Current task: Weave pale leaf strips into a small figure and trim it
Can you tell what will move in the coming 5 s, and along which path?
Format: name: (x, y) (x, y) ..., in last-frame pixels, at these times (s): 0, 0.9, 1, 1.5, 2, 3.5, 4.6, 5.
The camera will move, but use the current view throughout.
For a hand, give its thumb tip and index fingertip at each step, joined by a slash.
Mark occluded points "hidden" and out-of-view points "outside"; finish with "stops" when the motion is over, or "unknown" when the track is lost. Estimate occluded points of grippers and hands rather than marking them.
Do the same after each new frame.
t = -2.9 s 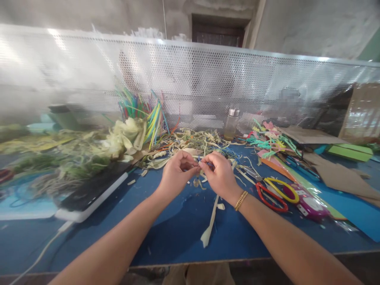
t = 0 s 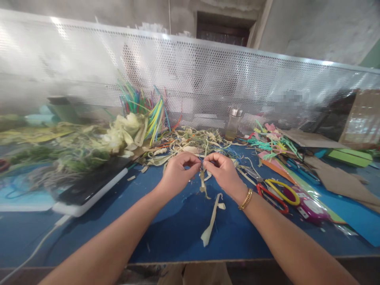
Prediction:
left hand: (202, 166)/(200, 167) (207, 168)/(203, 169) (208, 168)/(201, 170) (205, 165)/(202, 165) (208, 168)/(203, 168) (201, 180)/(202, 184) (203, 168)/(201, 161) (209, 172)/(205, 167)
right hand: (204, 162)/(203, 165) (204, 163)/(204, 166) (204, 163)/(204, 166) (206, 162)/(205, 165) (206, 163)/(206, 166) (209, 165)/(208, 165) (212, 155)/(215, 157) (208, 157)/(210, 159)

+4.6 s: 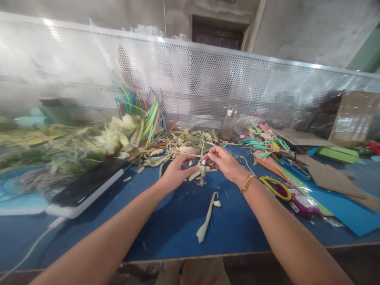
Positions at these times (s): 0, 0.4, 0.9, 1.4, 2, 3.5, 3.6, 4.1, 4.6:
pale woven leaf strip figure: (201, 165) (202, 164) (197, 165) (197, 167) (193, 162) (193, 164) (194, 164) (195, 165) (193, 169)
red and yellow handled scissors: (267, 185) (267, 185) (267, 185) (267, 185) (267, 185) (267, 185) (267, 185) (267, 185) (261, 192)
left hand: (199, 167)/(197, 160) (204, 171)/(200, 167) (197, 167)/(196, 168) (201, 171)/(197, 171) (196, 170)/(194, 160) (196, 170)/(197, 159) (196, 171)/(197, 159) (193, 168)/(196, 166) (193, 169)/(191, 168)
right hand: (207, 154)/(211, 157) (204, 156)/(206, 159) (199, 163)/(198, 158) (197, 162)/(198, 165) (262, 187)/(263, 183) (195, 167)/(198, 169) (196, 167)/(199, 170) (196, 165)/(196, 168) (245, 169)/(247, 168)

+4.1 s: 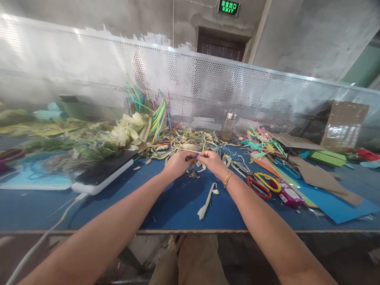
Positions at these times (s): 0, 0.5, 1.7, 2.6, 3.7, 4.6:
pale woven leaf strip figure: (197, 158) (195, 162) (194, 161) (196, 161) (188, 150) (199, 171)
red and yellow handled scissors: (256, 181) (254, 183) (281, 184) (202, 197) (212, 196) (239, 182)
left hand: (196, 161)/(197, 160) (195, 162)/(193, 162) (195, 161)/(190, 162) (198, 160)/(192, 161) (190, 151)/(187, 153) (198, 174)/(196, 175)
right hand: (198, 158)/(198, 161) (241, 163)/(242, 163) (277, 171)/(273, 176) (206, 177)/(193, 193) (216, 186)/(209, 192) (229, 183)/(231, 177)

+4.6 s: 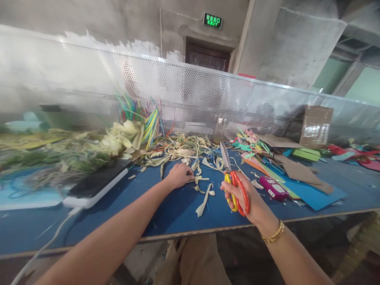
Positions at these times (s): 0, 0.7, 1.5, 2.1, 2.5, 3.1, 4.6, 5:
pale woven leaf strip figure: (195, 174) (190, 156) (193, 160) (191, 156) (182, 153) (185, 154) (194, 156) (194, 157)
red and yellow handled scissors: (232, 180) (199, 155) (205, 154) (207, 153) (204, 161) (202, 162) (206, 155) (209, 153)
left hand: (194, 178)/(192, 179) (189, 155)/(185, 155) (194, 162)/(193, 166) (191, 156)/(187, 161) (181, 148)/(177, 150) (184, 151)/(181, 155) (193, 157)/(191, 160) (193, 156)/(193, 161)
right hand: (224, 182)/(225, 177) (191, 157)/(197, 149) (195, 157)/(201, 149) (199, 151)/(202, 146) (197, 161)/(195, 159) (195, 162)/(194, 163) (198, 156)/(201, 150) (200, 156)/(202, 148)

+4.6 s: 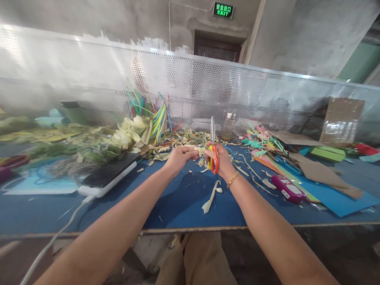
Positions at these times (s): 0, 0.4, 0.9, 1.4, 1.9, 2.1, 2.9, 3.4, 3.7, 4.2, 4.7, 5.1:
pale woven leaf strip figure: (201, 151) (201, 153) (197, 152) (185, 144) (187, 147) (187, 147) (196, 152) (187, 150) (190, 150) stops
red and yellow handled scissors: (214, 150) (217, 149) (214, 151) (214, 152) (205, 160) (206, 160) (212, 154) (223, 176) (222, 174) (219, 174) stops
left hand: (200, 153)/(198, 156) (200, 151)/(200, 157) (201, 151)/(195, 156) (188, 144)/(183, 142) (188, 146)/(183, 147) (190, 147)/(185, 147) (197, 153)/(193, 151) (189, 148)/(183, 147) (193, 151)/(187, 151) stops
right hand: (205, 151)/(208, 146) (207, 151)/(209, 144) (204, 152)/(208, 145) (203, 150)/(206, 150) (195, 160)/(197, 160) (195, 159)/(198, 160) (200, 155)/(205, 148) (218, 184)/(214, 176) (211, 179)/(212, 179) (209, 180)/(211, 178) (208, 180)/(211, 180) (210, 184)/(210, 179)

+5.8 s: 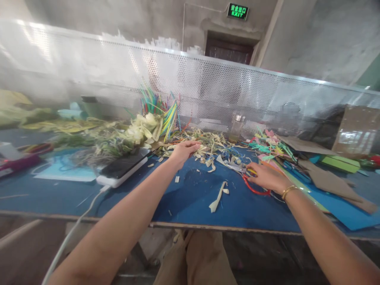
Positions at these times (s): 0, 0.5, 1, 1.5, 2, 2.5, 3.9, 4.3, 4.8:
pale woven leaf strip figure: (201, 148) (206, 151) (204, 146) (218, 141) (208, 149) (202, 148) (201, 146) (215, 139) (208, 146)
red and yellow handled scissors: (249, 176) (256, 180) stops
left hand: (203, 147)/(201, 145) (207, 150)/(206, 146) (207, 150)/(203, 152) (209, 162)/(208, 160) (208, 156)/(205, 157) (204, 153)/(202, 154) (204, 153)/(201, 156) (200, 168)/(198, 168) (208, 156)/(205, 157)
right hand: (249, 178)/(246, 170) (202, 158)/(205, 154) (203, 143)/(207, 145) (219, 140)/(221, 141) (206, 148)/(209, 144) (203, 152)/(203, 153) (204, 150)/(203, 153) (211, 143)/(210, 146) (206, 149)/(206, 151)

